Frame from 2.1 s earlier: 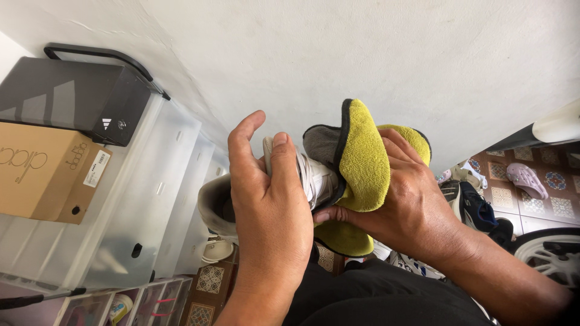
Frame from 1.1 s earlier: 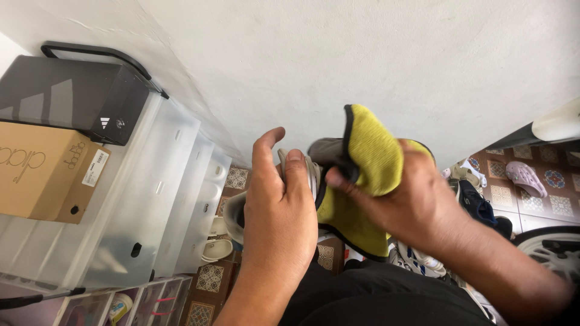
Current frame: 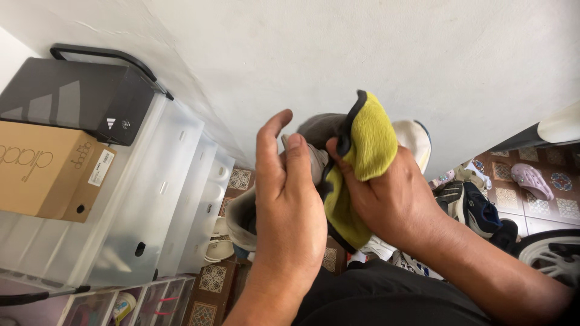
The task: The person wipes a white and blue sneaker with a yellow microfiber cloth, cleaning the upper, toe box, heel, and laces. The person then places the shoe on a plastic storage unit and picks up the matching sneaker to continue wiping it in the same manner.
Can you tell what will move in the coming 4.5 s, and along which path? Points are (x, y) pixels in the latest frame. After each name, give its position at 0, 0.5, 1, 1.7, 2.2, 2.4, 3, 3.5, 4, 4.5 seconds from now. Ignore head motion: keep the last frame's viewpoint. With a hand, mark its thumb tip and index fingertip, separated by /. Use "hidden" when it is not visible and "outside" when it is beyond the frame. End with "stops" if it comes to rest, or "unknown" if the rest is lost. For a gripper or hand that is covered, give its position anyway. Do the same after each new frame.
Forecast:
white and blue sneaker: (319, 177) (330, 199) (332, 202) (337, 206) (401, 165) (428, 166) (427, 165) (431, 164) (428, 160) (315, 171)
yellow and grey microfiber cloth: (361, 158) (362, 163) (355, 162) (357, 170) (348, 152) (369, 161) (371, 158) (371, 159) (370, 156) (378, 154)
left hand: (293, 139)/(293, 122) (300, 129)/(309, 130) (299, 126)/(316, 129) (308, 130)/(317, 128) (309, 122)/(297, 112) (308, 135)/(292, 122) (296, 135)/(281, 116) (302, 137)/(284, 123) (301, 135)/(273, 115) (335, 130)/(288, 114)
right hand: (332, 156)/(332, 150) (325, 152)/(328, 153) (315, 166)/(319, 161) (324, 169)/(325, 167) (321, 189)/(322, 173) (324, 182)/(332, 159) (314, 201)/(324, 153) (312, 196)/(323, 150) (312, 194)/(321, 149) (341, 159)/(343, 143)

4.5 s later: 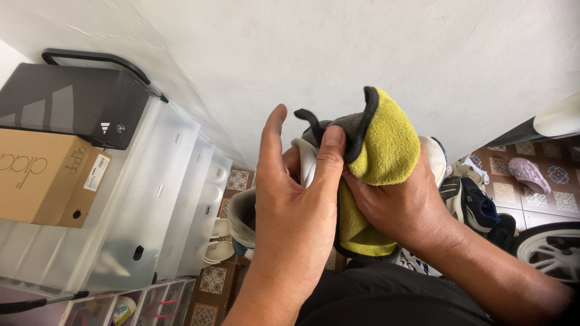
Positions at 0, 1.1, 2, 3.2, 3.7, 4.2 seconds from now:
white and blue sneaker: (313, 172) (333, 187) (321, 181) (325, 184) (327, 185) (320, 186)
left hand: (332, 130)/(286, 115) (327, 144)/(284, 110) (306, 142)/(279, 110) (301, 136)/(276, 102) (301, 148)/(279, 116) (295, 142)/(275, 112)
right hand: (338, 159)/(341, 143) (342, 151)/(342, 137) (340, 160)/(338, 143) (331, 147)/(338, 147) (347, 158)/(340, 146) (337, 158)/(334, 145)

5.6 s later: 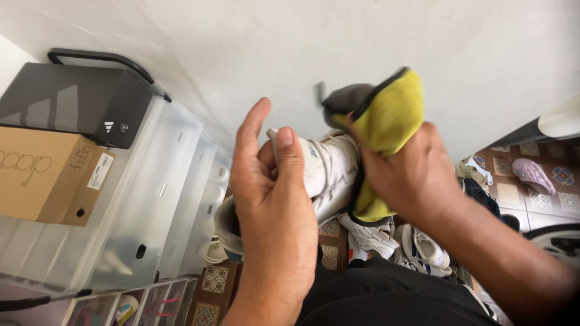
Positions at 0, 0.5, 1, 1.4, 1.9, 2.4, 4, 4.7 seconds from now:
white and blue sneaker: (326, 177) (311, 177) (335, 167) (288, 164) (232, 137) (247, 232) hidden hidden
yellow and grey microfiber cloth: (382, 122) (370, 132) (422, 86) (353, 166) (314, 162) (312, 233) hidden (408, 249)
left hand: (284, 129)/(272, 101) (259, 136)/(257, 115) (255, 148)/(265, 131) (229, 184)/(243, 170) (197, 175)/(216, 159) (205, 269)/(220, 266) (171, 314)/(177, 312) (266, 280)/(269, 279)
right hand: (343, 132)/(346, 127) (353, 150)/(358, 137) (402, 81)/(387, 82) (337, 185)/(331, 167) (280, 204)/(302, 208) (288, 230)/(289, 240) (260, 207)/(257, 207) (390, 214)/(391, 227)

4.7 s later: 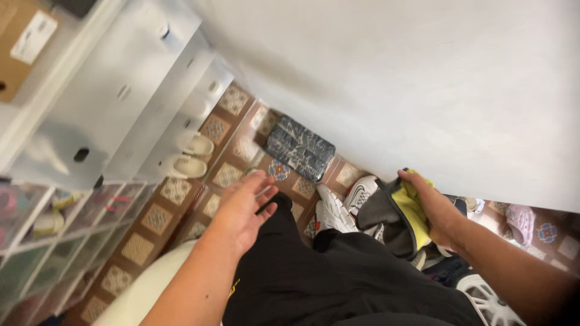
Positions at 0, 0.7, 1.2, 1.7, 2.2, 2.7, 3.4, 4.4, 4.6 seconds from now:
yellow and grey microfiber cloth: (399, 216) (286, 184) (195, 191) (184, 177) (255, 120) (349, 272) outside outside (372, 53)
white and blue sneaker: outside outside outside outside (208, 90) (254, 134) (327, 174) (344, 180) (338, 205)
left hand: (259, 174)/(261, 176) outside/(45, 238) outside outside (217, 214)/(211, 199) (31, 33)/(220, 48) outside/(337, 31) (329, 42)/(368, 73) (336, 60)/(370, 81)
right hand: (404, 178)/(394, 191) (294, 164)/(291, 171) (196, 171)/(200, 174) (184, 148)/(187, 148) (192, 160)/(214, 135) (355, 136)/(310, 132) outside (488, 48)/outside (451, 112)/outside

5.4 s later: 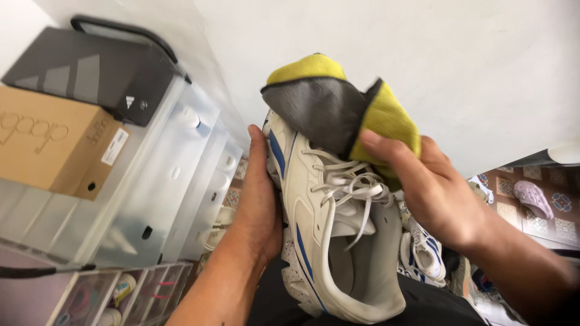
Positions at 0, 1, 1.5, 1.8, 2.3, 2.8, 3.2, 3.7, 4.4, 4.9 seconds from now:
yellow and grey microfiber cloth: (344, 113) (341, 95) (461, 98) (430, 74) (367, 57) (393, 55) (394, 51) (373, 84) (376, 169) (401, 84)
white and blue sneaker: (326, 208) (322, 186) (385, 180) (384, 218) (382, 213) (390, 208) (393, 205) (386, 215) (369, 209) (308, 115)
left hand: (256, 129)/(316, 133) (248, 135)/(308, 129) (328, 99)/(384, 114) (344, 98)/(389, 114) (332, 111)/(378, 119) (334, 124)/(384, 141) (336, 123)/(390, 139) (315, 127)/(377, 146) (331, 150)/(375, 171) (243, 80)/(311, 80)
right hand: (382, 131)/(366, 135) (364, 122)/(352, 88) (473, 67)/(452, 58) (386, 133)/(385, 109) (366, 119)/(366, 105) (370, 90)/(372, 81) (373, 106)/(373, 94) (351, 125)/(356, 108) (343, 247)/(340, 240) (359, 128)/(380, 108)

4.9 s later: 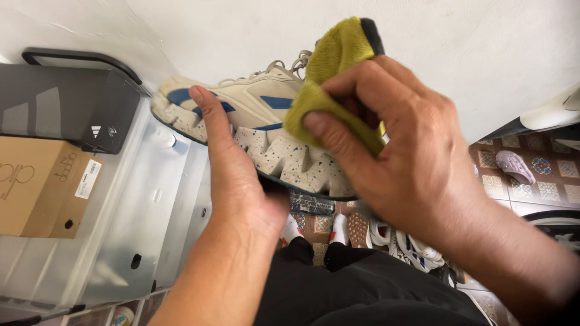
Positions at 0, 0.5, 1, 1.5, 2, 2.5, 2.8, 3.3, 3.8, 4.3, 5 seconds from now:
yellow and grey microfiber cloth: (335, 81) (310, 100) (349, 86) (367, 68) (451, 87) (440, 102) (417, 123) (338, 107) (355, 98) (362, 103) (281, 135)
white and blue sneaker: (263, 122) (246, 139) (283, 138) (292, 135) (380, 156) (381, 203) (359, 195) (306, 197) (292, 183) (308, 185) (295, 223)
left hand: (185, 97)/(263, 86) (201, 131)/(276, 102) (244, 134)/(306, 111) (257, 133)/(327, 113) (327, 113)/(302, 124) (416, 88)/(372, 118) (347, 97)/(341, 152) (214, 57)/(259, 124) (185, 43)/(233, 104) (231, 54)/(257, 136) (208, 50)/(236, 126)
right hand: (301, 132)/(320, 109) (302, 179)/(311, 144) (320, 119)/(329, 93) (347, 125)/(371, 71) (416, 86)/(390, 102) (423, 93)/(389, 107) (444, 89)/(412, 99) (360, 164)/(323, 124) (336, 119)/(324, 133) (359, 119)/(343, 149) (362, 158)/(341, 179)

